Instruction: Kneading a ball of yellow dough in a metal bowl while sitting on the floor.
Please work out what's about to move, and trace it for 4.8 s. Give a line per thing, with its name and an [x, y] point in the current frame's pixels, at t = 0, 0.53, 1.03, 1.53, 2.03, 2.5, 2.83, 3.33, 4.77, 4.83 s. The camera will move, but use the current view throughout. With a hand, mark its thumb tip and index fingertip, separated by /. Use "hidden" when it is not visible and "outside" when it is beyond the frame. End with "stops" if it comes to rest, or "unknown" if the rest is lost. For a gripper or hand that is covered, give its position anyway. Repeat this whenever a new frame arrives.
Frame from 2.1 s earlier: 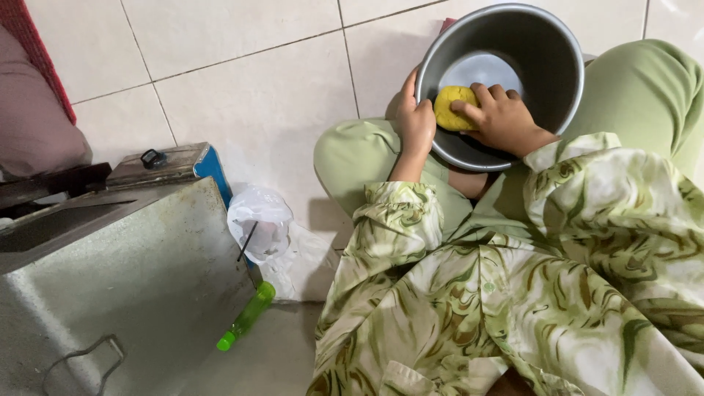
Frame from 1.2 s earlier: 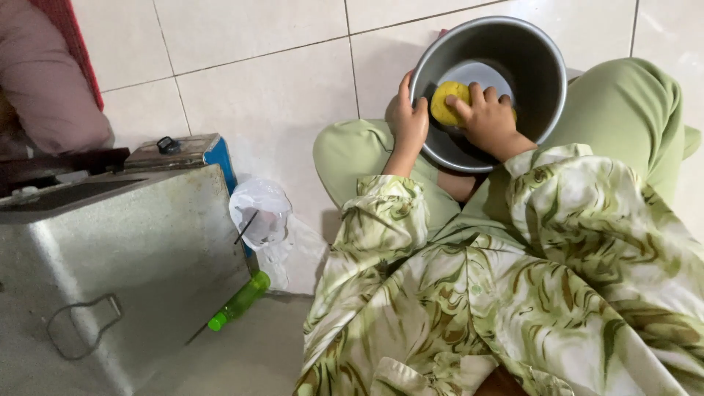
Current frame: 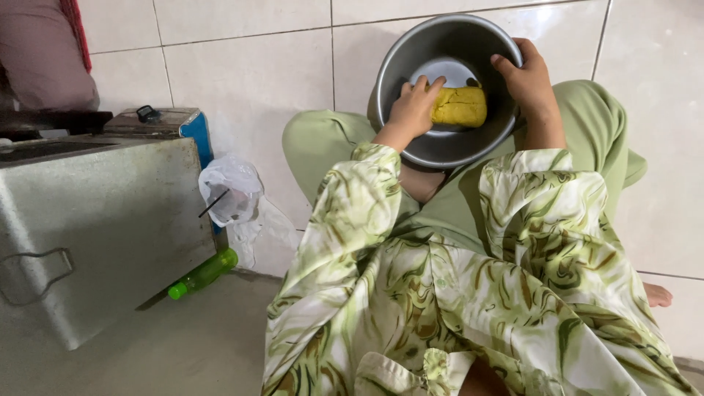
yellow dough ball: [459, 107] [457, 104] [460, 87] [450, 95] [438, 107] [443, 84] [444, 91] [436, 116] [437, 117] [437, 123]
left hand: [419, 115]/[444, 81] [446, 114]/[475, 90] [463, 105]/[474, 72] [417, 117]/[441, 76] [416, 134]/[423, 92] [425, 91]/[439, 61] [418, 92]/[434, 67] [415, 133]/[432, 93] [419, 130]/[428, 95] [422, 136]/[429, 104]
right hand: [500, 60]/[504, 45] [493, 62]/[499, 44] [499, 56]/[503, 42] [496, 55]/[513, 25] [446, 134]/[442, 87] [453, 106]/[456, 66] [454, 115]/[453, 70] [433, 143]/[443, 92] [441, 143]/[442, 90] [439, 144]/[441, 98]

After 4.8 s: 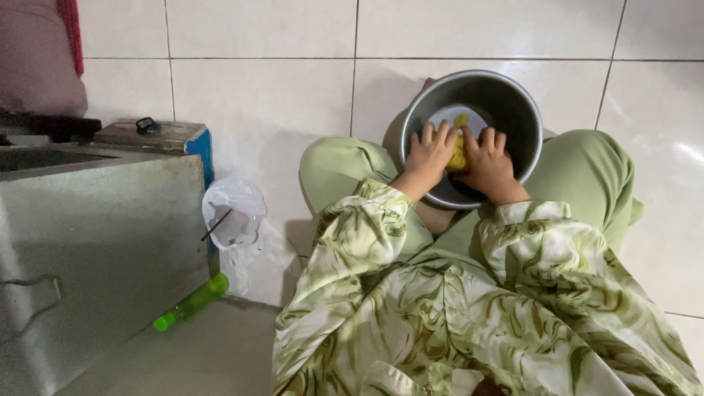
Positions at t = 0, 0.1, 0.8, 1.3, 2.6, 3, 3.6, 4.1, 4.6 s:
yellow dough ball: [458, 151] [456, 156] [458, 146] [455, 151] [459, 151] [448, 145] [470, 123] [468, 111] [446, 140]
left hand: [437, 161]/[452, 130] [438, 168]/[450, 138] [438, 155]/[455, 127] [430, 169]/[454, 132] [450, 152]/[464, 127] [416, 114]/[419, 89] [413, 116]/[414, 92] stops
right hand: [460, 175]/[466, 126] [455, 176]/[462, 133] [464, 166]/[472, 128] [451, 169]/[466, 130] [461, 173]/[469, 138] [431, 157]/[429, 120] [462, 123]/[496, 93] [459, 124]/[482, 86] [442, 146]/[453, 106]

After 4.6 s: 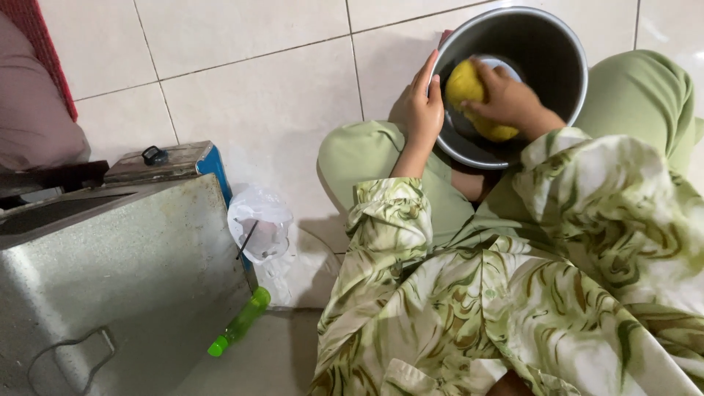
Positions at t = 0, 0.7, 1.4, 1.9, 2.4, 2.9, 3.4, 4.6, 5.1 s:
yellow dough ball: [473, 97] [475, 84] [464, 83] [516, 83] [499, 91] [502, 74] [486, 86] stops
left hand: [437, 81]/[436, 53] [443, 81]/[442, 53] [440, 87]/[439, 57] [441, 87]/[439, 54] [442, 82]/[441, 51] [441, 84]/[439, 52] [443, 83]/[441, 54] [439, 96]/[440, 60] [438, 97]/[430, 63]
right hand: [469, 105]/[475, 57] [470, 83]/[509, 56] [459, 96]/[476, 56] [515, 107]/[555, 35] [505, 109]/[501, 68] [507, 109]/[511, 76] [480, 121]/[499, 99] [477, 92]/[494, 43] [477, 91]/[498, 44]

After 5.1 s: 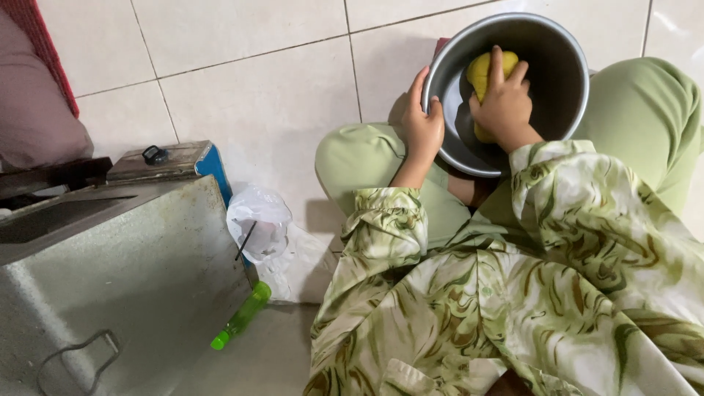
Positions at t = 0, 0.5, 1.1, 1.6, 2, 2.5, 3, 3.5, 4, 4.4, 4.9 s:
yellow dough ball: [488, 86] [479, 87] [469, 87] [483, 85] [482, 95] [520, 88] [495, 80] [487, 89] [479, 77] [461, 86] [482, 88]
right hand: [477, 93]/[499, 46] [483, 119]/[470, 69] [449, 99]/[460, 60] [473, 86]/[492, 49] [470, 86]/[471, 61] [522, 113]/[539, 42] [480, 93]/[495, 59] [502, 125]/[520, 63] [476, 95]/[487, 44] [458, 110]/[465, 58] [489, 113]/[479, 62]

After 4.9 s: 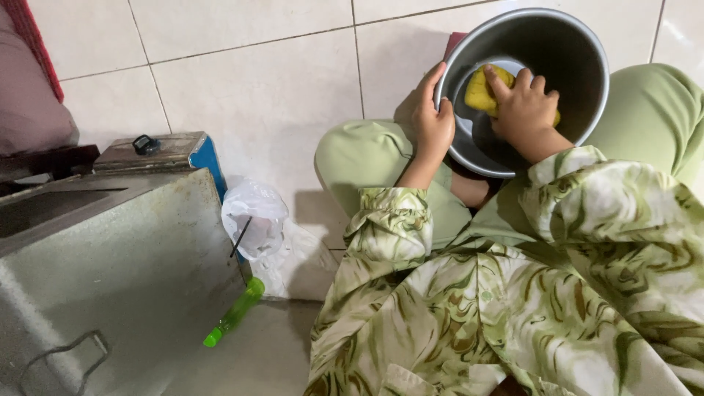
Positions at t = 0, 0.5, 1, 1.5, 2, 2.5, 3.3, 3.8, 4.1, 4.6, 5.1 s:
yellow dough ball: [491, 92] [500, 91] [509, 101] [502, 81] [496, 109] [491, 90] [489, 76] [474, 101] [477, 80] [480, 100] [484, 79]
right hand: [495, 118]/[489, 65] [495, 110]/[510, 57] [512, 126]/[539, 64] [497, 74]/[517, 45] [492, 136]/[509, 91] [501, 90]/[511, 63] [484, 98]/[507, 39] [486, 112]/[489, 77] [479, 106]/[498, 53] [482, 120]/[500, 73] [488, 101]/[503, 48]

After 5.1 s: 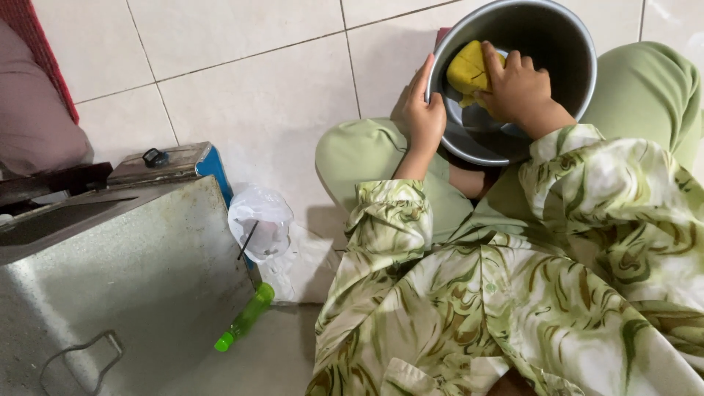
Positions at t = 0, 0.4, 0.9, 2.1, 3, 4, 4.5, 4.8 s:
yellow dough ball: [473, 72] [470, 80] [469, 99] [468, 92] [507, 90] [454, 79] [506, 75] [496, 111]
right hand: [479, 92]/[488, 40] [477, 99]/[482, 54] [482, 119]/[470, 76] [493, 92]/[462, 67] [524, 115]/[515, 63] [465, 96]/[443, 74] [519, 85]/[505, 47] [501, 125]/[500, 87]

